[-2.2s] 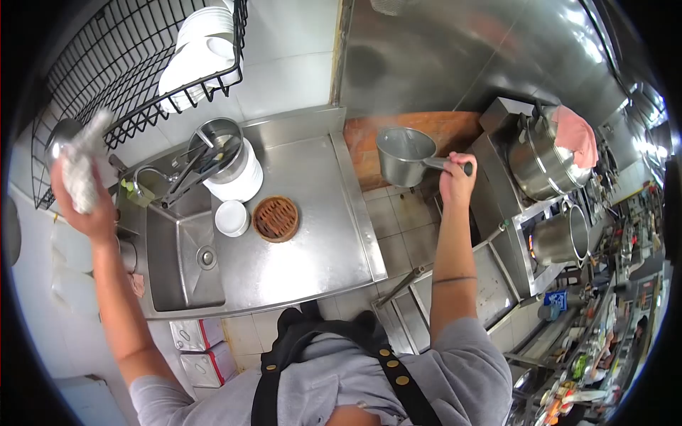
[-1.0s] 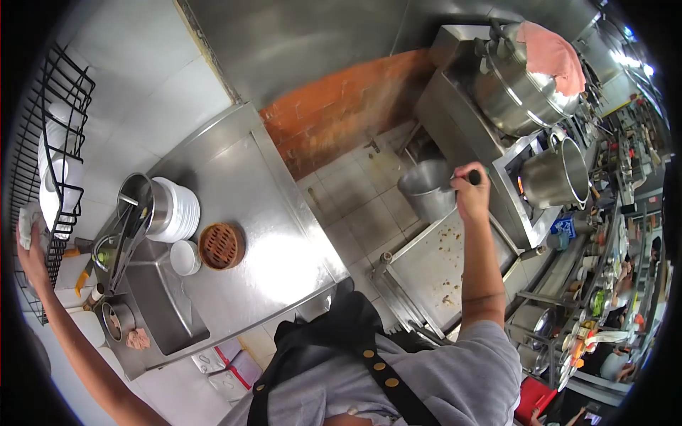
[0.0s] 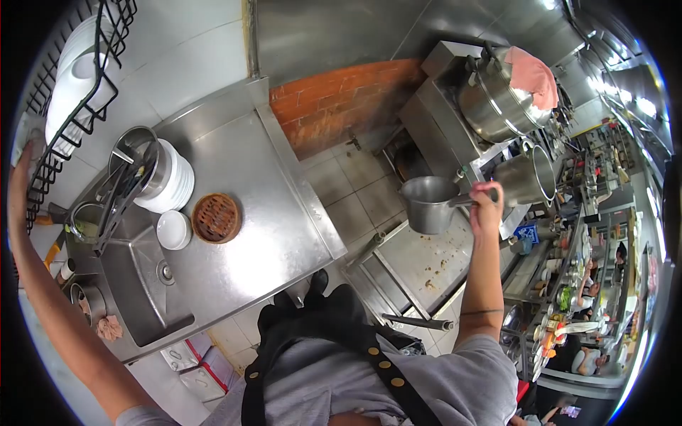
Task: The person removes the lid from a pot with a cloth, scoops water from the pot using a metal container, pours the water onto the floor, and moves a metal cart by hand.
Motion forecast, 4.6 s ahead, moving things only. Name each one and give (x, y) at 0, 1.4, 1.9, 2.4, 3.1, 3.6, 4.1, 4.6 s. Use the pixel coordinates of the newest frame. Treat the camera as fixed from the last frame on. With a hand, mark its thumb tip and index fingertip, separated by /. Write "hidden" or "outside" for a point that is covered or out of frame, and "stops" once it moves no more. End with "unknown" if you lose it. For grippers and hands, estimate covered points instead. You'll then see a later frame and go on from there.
metal water scoop with long handle: (429, 204) hidden (542, 164) (539, 164) (562, 152) (476, 161) (369, 117) (395, 146)
right hand: (472, 191)/(483, 184) (564, 163)/(569, 155) (546, 165)/(547, 162) (542, 164)/(544, 161) (589, 181)/(591, 177) (513, 166)/(524, 156) (409, 116)/(423, 109) (403, 135)/(408, 128)

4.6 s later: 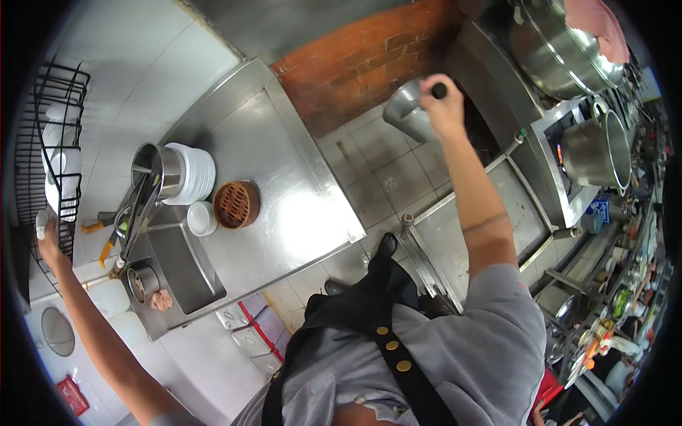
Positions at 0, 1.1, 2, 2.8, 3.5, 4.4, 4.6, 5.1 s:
metal water scoop with long handle: (409, 112) (462, 119) (478, 148) (568, 106) (621, 158) (616, 148) (637, 144) (582, 152)
white cloth: (44, 223) (48, 216) (46, 215) (49, 213) (44, 217) (46, 212) (46, 205) (51, 197)
left hand: (50, 220)/(50, 215) (53, 218)/(51, 213) (52, 218)/(52, 212) (54, 214)/(52, 209) (46, 218)/(38, 228) (50, 212)/(42, 213) (50, 205)/(41, 204) (54, 199)/(47, 195)
right hand: (421, 97)/(424, 87) (458, 86)/(459, 80) (494, 115)/(501, 105) (624, 128)/(636, 131) (633, 139)/(636, 135) (644, 152)/(651, 156) unknown

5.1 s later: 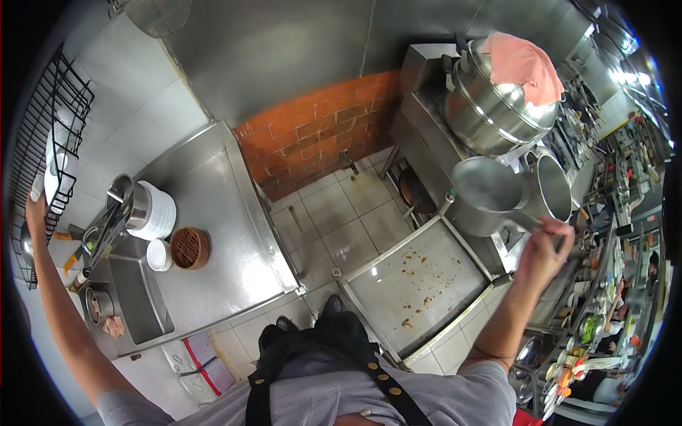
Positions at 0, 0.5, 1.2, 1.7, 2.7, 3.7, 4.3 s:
metal water scoop with long handle: (486, 195) (369, 124) (369, 209) (376, 114) (346, 138) (373, 300) (470, 348)
left hand: (41, 190)/(36, 183) (43, 194)/(41, 193) (42, 188)/(35, 190) (44, 194)/(41, 199) (38, 193)/(36, 191) (38, 193)/(32, 193) (45, 177)/(38, 176)
right hand: (534, 231)/(553, 225) (384, 97)/(388, 91) (400, 187)/(410, 177) (396, 103)/(406, 93) (344, 120)/(342, 112) (419, 310)/(438, 308) (456, 329)/(461, 321)

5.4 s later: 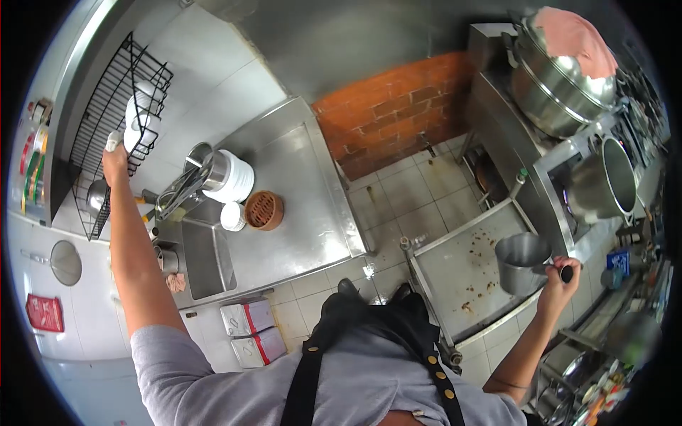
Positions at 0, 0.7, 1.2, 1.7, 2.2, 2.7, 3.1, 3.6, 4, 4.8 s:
metal water scoop with long handle: (522, 263) (641, 170) (617, 182) (617, 181) (618, 180) (553, 147) (411, 111) (275, 117) (286, 141) (310, 141)
white cloth: (114, 141) (114, 143) (109, 143) (111, 145) (112, 143) (102, 173) (96, 202) (201, 369) (279, 388) (282, 389)
left hand: (121, 138)/(116, 146) (120, 140)/(117, 147) (114, 141)/(102, 146) (113, 152)/(106, 156) (118, 146)/(106, 149) unknown
right hand: (552, 269)/(563, 263) (652, 196)/(660, 203) (621, 160)/(624, 154) (610, 157)/(611, 154) (650, 183)/(652, 182) unknown

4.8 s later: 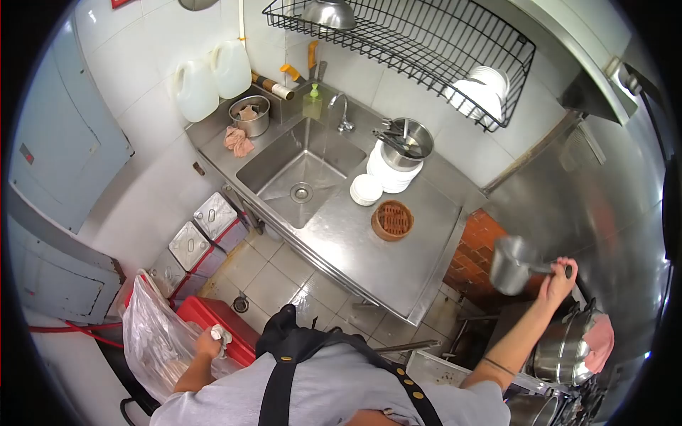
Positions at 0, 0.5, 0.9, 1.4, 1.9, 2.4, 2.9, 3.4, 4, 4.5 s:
metal water scoop with long handle: (511, 265) (488, 197) (485, 207) (505, 231) (492, 225) (499, 402) outside outside outside outside
white cloth: (221, 335) (209, 301) (210, 320) (207, 303) (217, 321) (233, 262) (310, 290) (407, 423) outside outside
left hand: (220, 339)/(215, 329) (210, 306)/(206, 297) (211, 323)/(207, 313) (208, 307)/(204, 297) (217, 323)/(216, 313) (235, 265)/(238, 263) (308, 302)/(313, 297) (401, 421)/(413, 425) outside outside
right hand: (552, 264)/(564, 258) (512, 164)/(517, 157) (538, 226)/(552, 227) (520, 192)/(523, 184) (524, 218)/(538, 214) (532, 416)/(544, 416) unknown

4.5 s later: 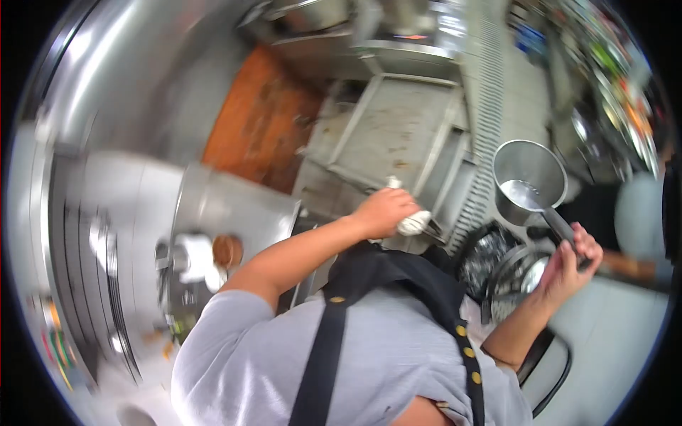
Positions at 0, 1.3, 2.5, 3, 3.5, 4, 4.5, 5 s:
metal water scoop with long handle: (529, 182) (224, 216) stops
white cloth: (410, 217) (323, 200) (413, 190) (329, 146) (281, 140) (273, 140) (262, 141) (265, 143)
steel cart with shelves: (400, 144) (400, 144) (420, 149) (401, 149) (397, 152) (384, 151) stops
left hand: (403, 219)/(414, 210) (329, 208)/(326, 198) (408, 193)/(413, 182) (332, 150)/(329, 145) (284, 136)/(282, 136) (273, 131)/(272, 134) (264, 135)/(262, 136) (266, 136)/(264, 137)
right hand: (563, 247)/(585, 254) (366, 233)/(369, 224) (429, 203)/(437, 201) (412, 192)/(421, 191) (406, 204)/(412, 206) (404, 197)/(410, 191) (406, 191)/(411, 184) (433, 199)/(435, 200)

